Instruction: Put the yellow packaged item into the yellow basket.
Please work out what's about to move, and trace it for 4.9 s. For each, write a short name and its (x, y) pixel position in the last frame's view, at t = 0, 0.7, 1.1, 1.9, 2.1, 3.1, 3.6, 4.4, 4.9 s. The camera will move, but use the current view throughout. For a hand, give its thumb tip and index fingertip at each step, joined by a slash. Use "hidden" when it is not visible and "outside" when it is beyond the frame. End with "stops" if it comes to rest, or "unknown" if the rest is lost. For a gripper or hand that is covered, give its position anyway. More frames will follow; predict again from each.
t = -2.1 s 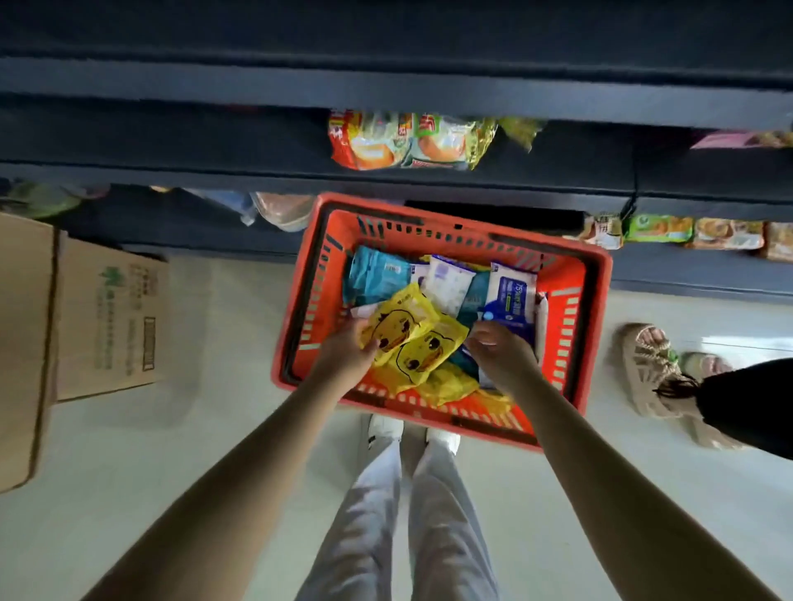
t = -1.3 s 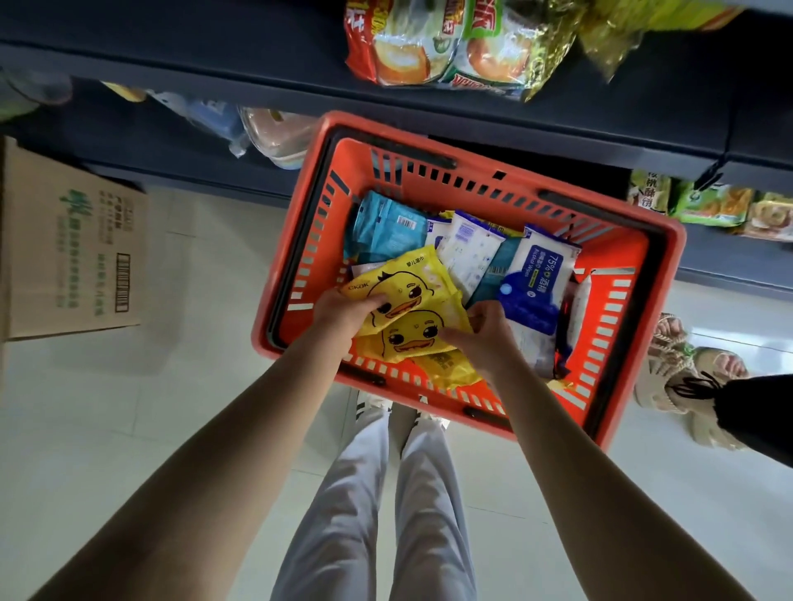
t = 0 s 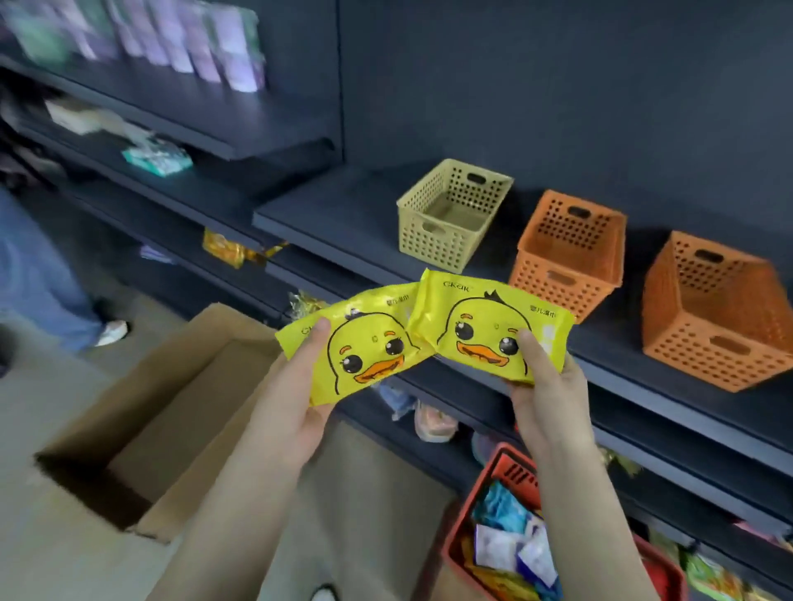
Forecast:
yellow duck wipes pack: (357, 343) (385, 176) (393, 153) (408, 152) (410, 152) (440, 201) (438, 222) stops
yellow duck wipes pack: (491, 327) (507, 174) (463, 187) (456, 205) stops
left hand: (330, 319)/(338, 316) (372, 157)/(371, 161) (377, 134)/(378, 144) (397, 131)/(403, 146) (399, 132)/(404, 146) (444, 152)/(438, 152) (441, 156)/(437, 154) (441, 162)/(438, 159) (445, 166)/(445, 155)
right hand: (518, 334)/(516, 323) (530, 170)/(530, 174) (480, 171)/(486, 181) (452, 218)/(458, 207) (454, 217)/(458, 204) (456, 191)/(465, 187) (435, 230)/(451, 210) (441, 235)/(458, 217) (461, 182)/(472, 166)

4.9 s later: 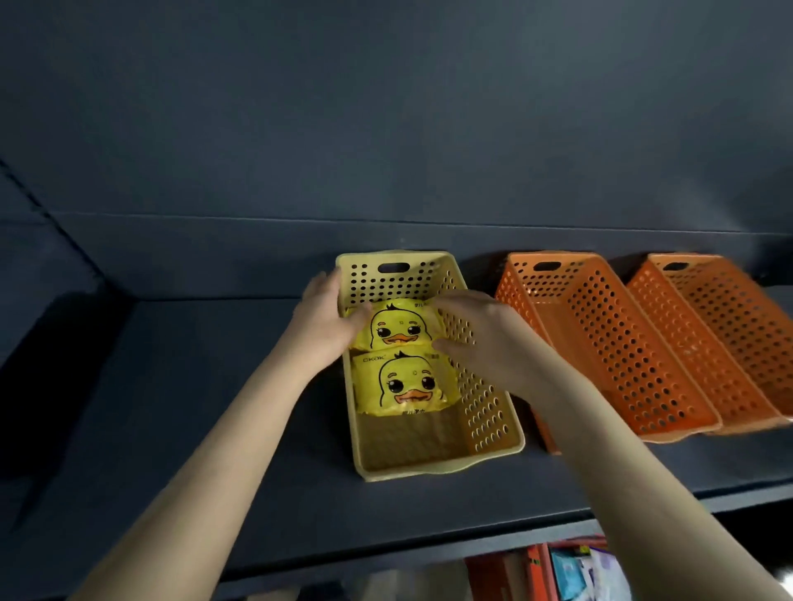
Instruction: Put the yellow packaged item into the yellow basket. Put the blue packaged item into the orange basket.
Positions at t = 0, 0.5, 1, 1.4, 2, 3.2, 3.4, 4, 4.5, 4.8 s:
blue and white alcohol wipes pack: hidden (663, 588) (663, 588) (663, 588) (663, 588) (615, 586) (643, 597) outside outside (714, 439)
left hand: (373, 299)/(346, 262) (671, 515)/(663, 457) outside outside (624, 599)/(598, 578) (609, 585)/(600, 588) (636, 593)/(628, 595) outside (629, 566)/(630, 561) (673, 410)/(668, 414)
right hand: (435, 341)/(428, 293) outside outside outside (674, 598)/(686, 583) outside/(699, 597) outside outside outside outside

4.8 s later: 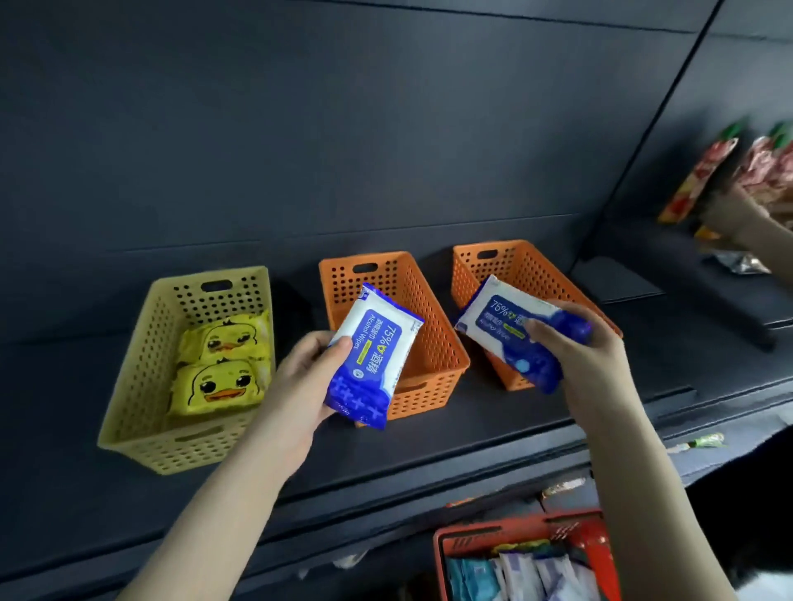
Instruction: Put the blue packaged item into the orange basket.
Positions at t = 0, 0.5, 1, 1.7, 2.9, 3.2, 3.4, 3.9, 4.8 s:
blue and white alcohol wipes pack: (373, 356) (418, 280) (433, 276) (522, 249) (506, 325) (516, 323) stops
blue and white alcohol wipes pack: (520, 332) (508, 277) (494, 292) stops
left hand: (351, 341)/(353, 346) (405, 261)/(397, 268) (410, 252)/(408, 264) (469, 265)/(462, 245) (481, 293)/(463, 251) (474, 285)/(464, 253) (465, 280)/(463, 256) (446, 531)/(459, 498) outside
right hand: (527, 321)/(542, 307) (510, 266)/(521, 265) (492, 272)/(502, 264) (526, 234)/(523, 238) (503, 331)/(488, 299) (508, 299)/(498, 283) (525, 268)/(517, 255) (566, 598)/(563, 563) outside

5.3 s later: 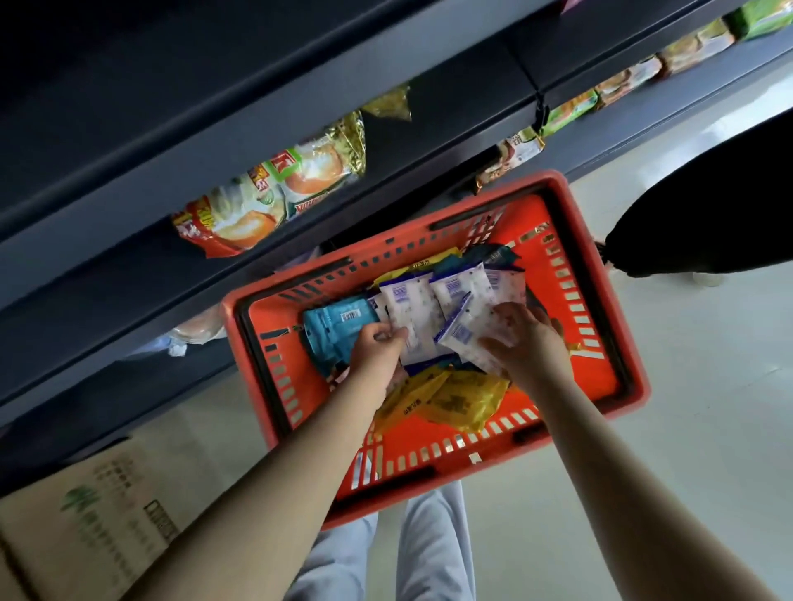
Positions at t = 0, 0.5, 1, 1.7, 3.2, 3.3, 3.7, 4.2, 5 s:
blue and white alcohol wipes pack: (414, 318) (416, 318) (283, 515) hidden hidden hidden hidden hidden hidden
blue and white alcohol wipes pack: (477, 335) (485, 335) (633, 555) hidden hidden hidden hidden hidden hidden
left hand: (407, 325)/(396, 329) (406, 312)/(408, 323) (246, 552)/(253, 478) unknown
right hand: (479, 339)/(496, 310) (488, 335)/(502, 319) (482, 529)/(553, 375) unknown

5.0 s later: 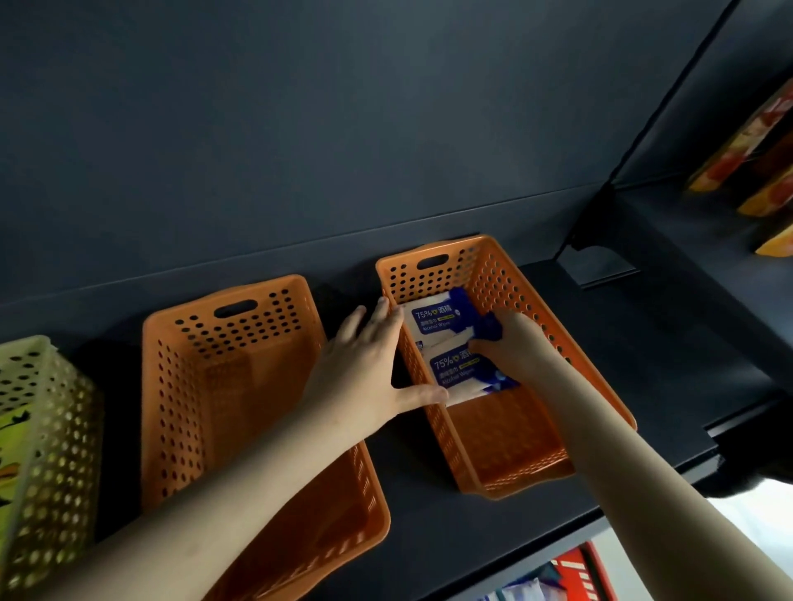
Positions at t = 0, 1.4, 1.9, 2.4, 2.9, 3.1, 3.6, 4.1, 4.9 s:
blue and white alcohol wipes pack: outside outside outside outside outside outside outside outside (186, 541)
blue and white alcohol wipes pack: outside outside outside outside outside outside outside outside (478, 513)
left hand: (447, 387)/(400, 293) (416, 471)/(424, 406) outside outside outside outside outside outside (148, 502)/(165, 483)
right hand: (474, 337)/(479, 322) (558, 498)/(553, 443) outside outside outside outside outside outside (520, 466)/(524, 474)

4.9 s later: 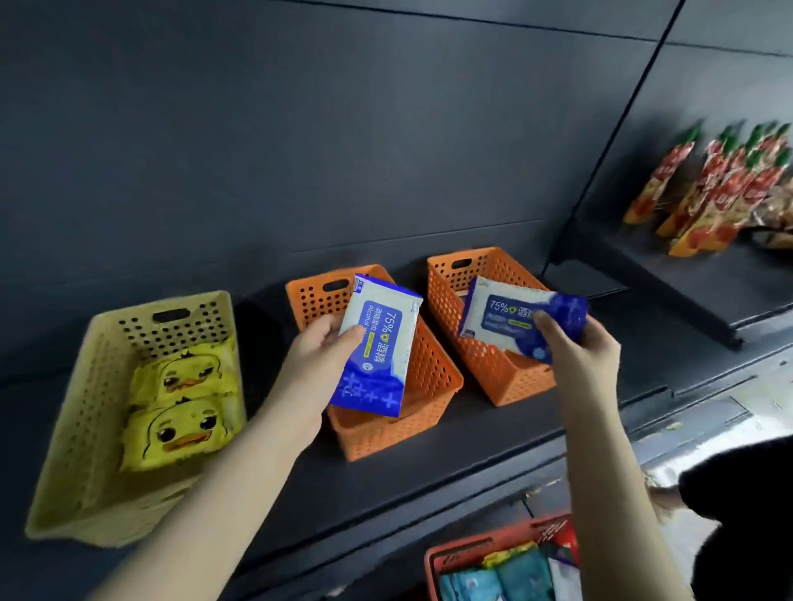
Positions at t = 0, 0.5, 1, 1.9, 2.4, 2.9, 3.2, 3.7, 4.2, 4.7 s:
blue and white alcohol wipes pack: (377, 346) (421, 288) (416, 293) (431, 272) (512, 289) (494, 329) (491, 329) (501, 331) stops
blue and white alcohol wipes pack: (523, 320) (477, 291) (470, 294) (468, 301) stops
left hand: (363, 320)/(361, 322) (405, 267)/(404, 271) (398, 277)/(402, 281) (416, 266)/(414, 267) (470, 295)/(449, 258) (473, 307)/(449, 265) (475, 307)/(449, 267) (453, 306)/(447, 272) (422, 410)/(437, 389) outside
right hand: (539, 315)/(542, 315) (478, 281)/(483, 285) (474, 283)/(476, 284) (463, 252)/(456, 261) (518, 277)/(516, 270) (487, 319)/(479, 309) (486, 325)/(474, 310) (492, 316)/(483, 303) (548, 444)/(540, 410) outside

